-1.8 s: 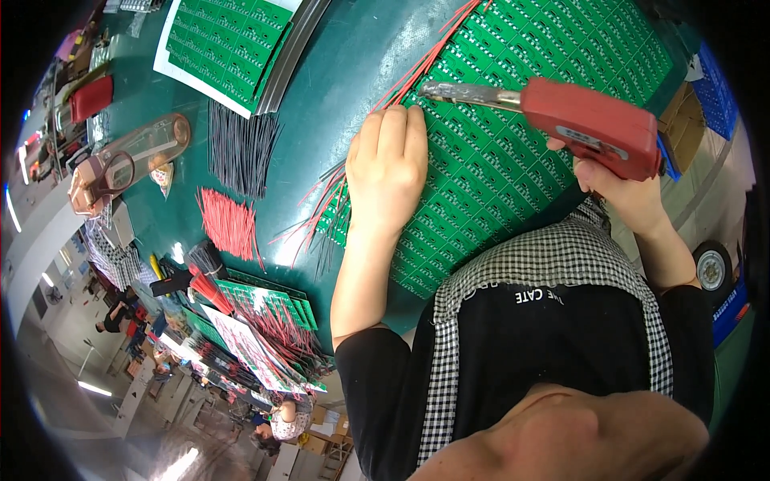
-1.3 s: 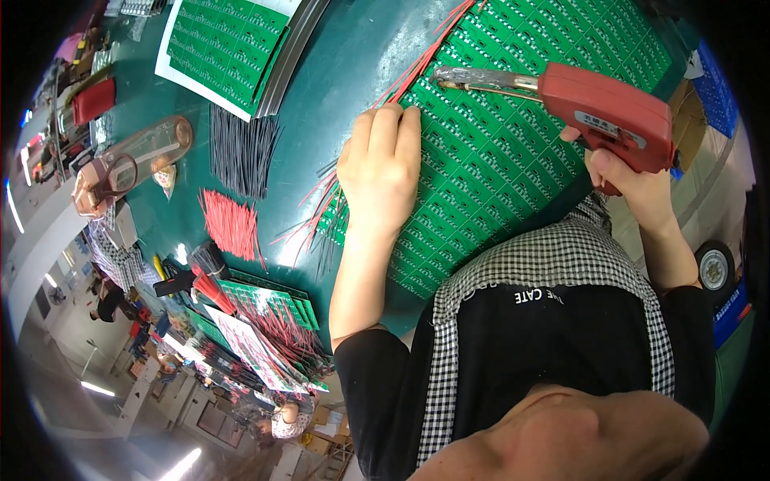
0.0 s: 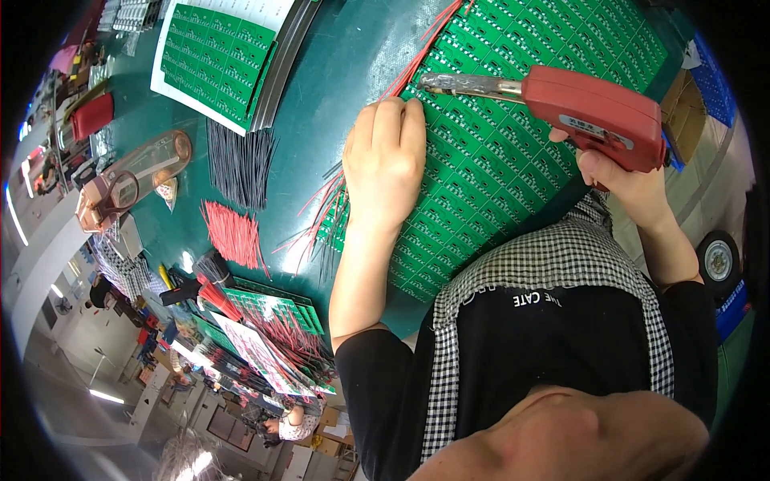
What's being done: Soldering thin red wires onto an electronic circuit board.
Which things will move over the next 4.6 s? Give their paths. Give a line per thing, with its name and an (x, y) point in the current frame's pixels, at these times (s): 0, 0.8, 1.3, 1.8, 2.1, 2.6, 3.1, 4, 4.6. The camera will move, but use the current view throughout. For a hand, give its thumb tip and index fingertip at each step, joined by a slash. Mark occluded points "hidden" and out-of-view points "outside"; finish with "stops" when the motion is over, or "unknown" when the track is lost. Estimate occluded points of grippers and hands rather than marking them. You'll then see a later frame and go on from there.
red soldering gun: (582, 111) (607, 101) (596, 93) (628, 93) (629, 91) (611, 121) (616, 134) (624, 108) (614, 127)
large green circuit board panel: (503, 130) (503, 130) (503, 130) (503, 130) (503, 130) (503, 130) (503, 130) (463, 153) (467, 139)
left hand: (410, 128)/(411, 104) (384, 114)/(385, 89) (384, 141)/(387, 119) (373, 99)/(368, 87) (346, 93)/(343, 86) (355, 158)/(352, 149) (373, 155)/(372, 148) (482, 186)/(490, 171) (466, 152)/(475, 133)
right hand: (579, 155)/(570, 118) (597, 140)/(586, 114) (597, 135)/(580, 93) (622, 128)/(608, 94) (628, 130)/(611, 80) (605, 161)/(587, 109) (608, 171)/(592, 119) (638, 139)/(604, 107) (626, 150)/(589, 129)

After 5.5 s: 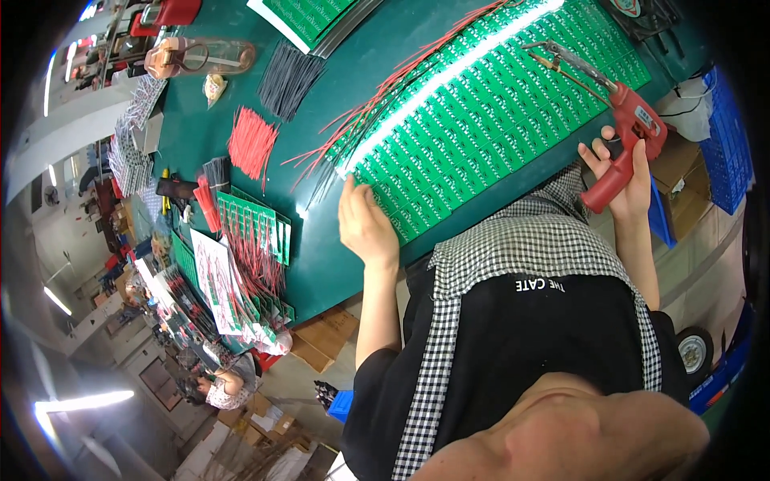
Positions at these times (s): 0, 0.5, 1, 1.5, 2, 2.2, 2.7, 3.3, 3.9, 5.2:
red soldering gun: (634, 118) (587, 103) (585, 104) (584, 101) (589, 105) (591, 106) (616, 98) (602, 122) (611, 132) (612, 135)
large green circuit board panel: (487, 118) (531, 94) stops
left hand: (364, 189)/(361, 184) (327, 122)/(326, 117) (366, 99)/(365, 97) (365, 98)/(364, 94) (366, 102)/(367, 96) (346, 102)/(347, 97) (453, 87)/(457, 70) (460, 89)/(463, 72) (461, 91)/(464, 73) (473, 84)/(479, 65)
right hand: (641, 141)/(611, 115) (600, 124)/(568, 108) stops

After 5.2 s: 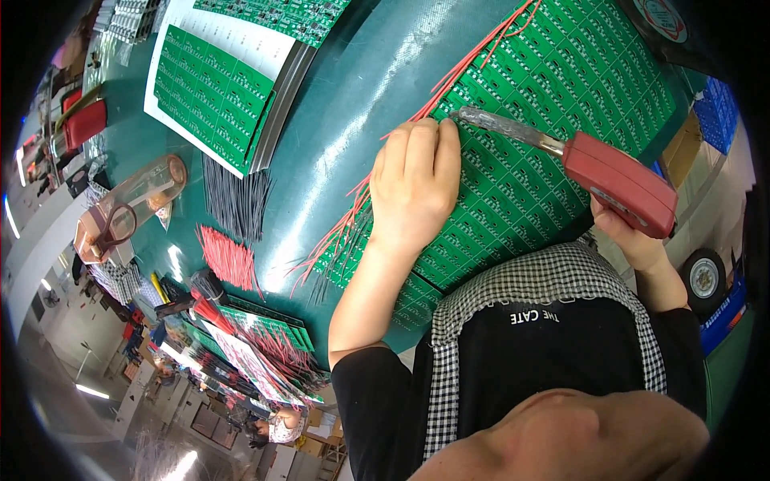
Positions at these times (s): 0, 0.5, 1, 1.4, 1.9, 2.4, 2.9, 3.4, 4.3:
red soldering gun: (611, 179) (621, 176) (606, 172) (616, 170) (623, 173) (662, 179) (657, 187) (668, 204) (614, 225)
small bunch of black wires: hidden hidden hidden hidden hidden hidden (241, 180) (235, 241) (539, 271)
left hand: (441, 147)/(444, 123) (442, 148)/(448, 121) (441, 148)/(446, 122) (442, 148)/(445, 122) (438, 155)/(439, 132) (267, 204)/(254, 195) (244, 187)/(238, 178) (228, 237)/(224, 231) (560, 245)/(563, 232)
right hand: (591, 221)/(589, 181) (599, 220)/(593, 172) (589, 216)/(587, 175) (599, 217)/(592, 163) (609, 211)/(599, 163) (633, 201)/(634, 158) (638, 211)/(643, 169) (648, 226)/(654, 186) (615, 239)/(635, 188)

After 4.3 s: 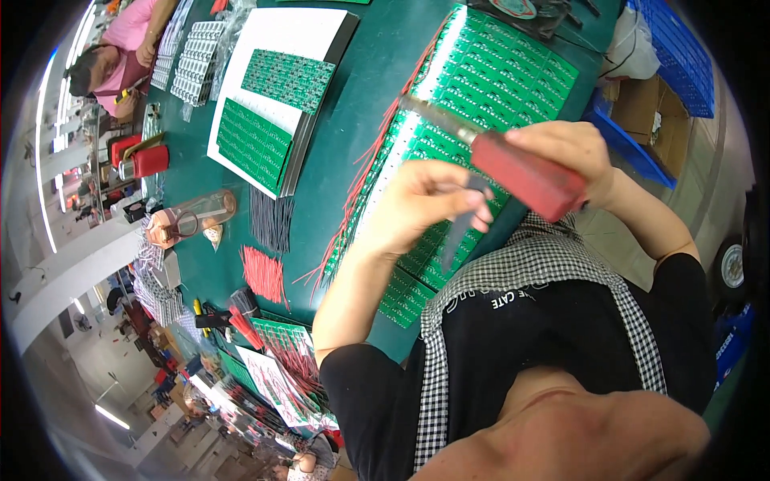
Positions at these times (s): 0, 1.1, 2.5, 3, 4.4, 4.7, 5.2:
red soldering gun: (520, 171) (539, 151) (546, 140) (545, 146) (556, 132) (561, 121) (565, 123)
small bunch of black wires: (463, 220) hidden hidden hidden hidden hidden (372, 161)
left hand: (469, 193)/(478, 189) (408, 176)/(404, 153) (414, 159)/(411, 137) (413, 162)/(409, 139) (419, 142)/(415, 124) (420, 144)/(415, 124) (426, 128)/(426, 107)
right hand: (536, 187)/(514, 133) (528, 190)/(519, 137) (534, 172)/(527, 134) (534, 185)/(525, 130) (544, 172)/(533, 123) (553, 159)/(538, 124) (558, 162)/(545, 132)

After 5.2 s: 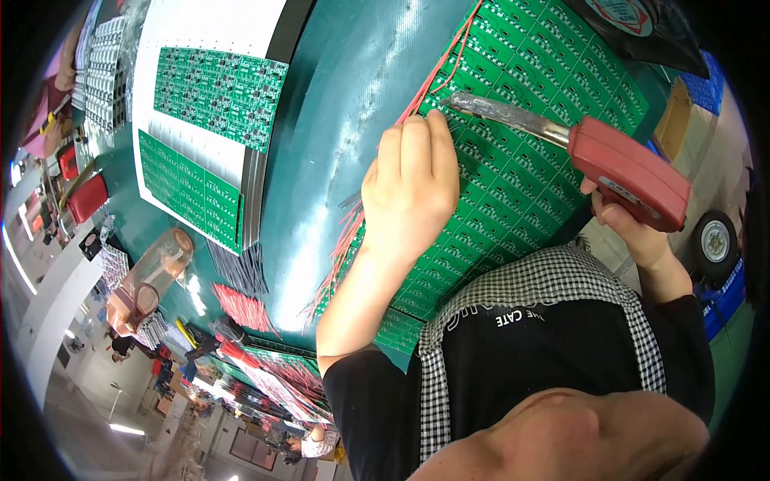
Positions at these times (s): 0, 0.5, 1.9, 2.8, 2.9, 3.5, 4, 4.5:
red soldering gun: (622, 168) (615, 171) (649, 149) (622, 145) (618, 147) (648, 136) (630, 137) (625, 137)
small bunch of black wires: (354, 202) (354, 204) (355, 198) (353, 197) (353, 196) (354, 183) (365, 147) (369, 134)
left hand: (428, 144)/(429, 115) (429, 145)/(429, 116) (433, 146)/(431, 111) (429, 149)/(429, 113) (430, 149)/(430, 113) (437, 140)/(437, 102) (440, 129)/(440, 95) (440, 128)/(440, 95)
right hand: (603, 217)/(593, 171) (595, 215)/(590, 157) (629, 196)/(619, 137) (609, 194)/(598, 134) (612, 195)/(600, 134) (637, 178)/(623, 123) (618, 181)/(607, 136) (614, 182)/(603, 147)

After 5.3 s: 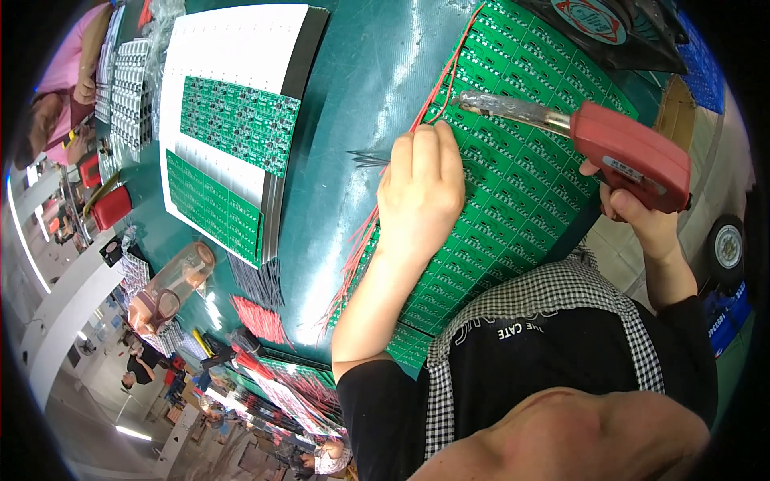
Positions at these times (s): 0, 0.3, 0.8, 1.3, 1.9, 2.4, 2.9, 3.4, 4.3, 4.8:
red soldering gun: (623, 150) (625, 141) (619, 138) (616, 139) (632, 135) (629, 121) (619, 128) (617, 133) (630, 116) (622, 121)
small bunch of black wires: (374, 159) (372, 158) (378, 147) (377, 148) (377, 150) (375, 142) (376, 141) (377, 140) stops
left hand: (437, 156)/(435, 126) (440, 156)/(439, 124) (444, 136)/(444, 106) (444, 135)/(444, 105) (443, 137)/(442, 107) (449, 119)/(450, 89) (450, 120)/(449, 90) (450, 120)/(448, 90) (457, 104)/(457, 74) (459, 102)/(459, 74)
right hand: (612, 199)/(602, 138) (613, 186)/(602, 131) (609, 181)/(600, 141) (609, 183)/(598, 142) (621, 181)/(611, 126) (621, 161)/(608, 118) (610, 172)/(603, 138) (609, 182)/(601, 128) (620, 156)/(611, 113) (614, 161)/(607, 126)

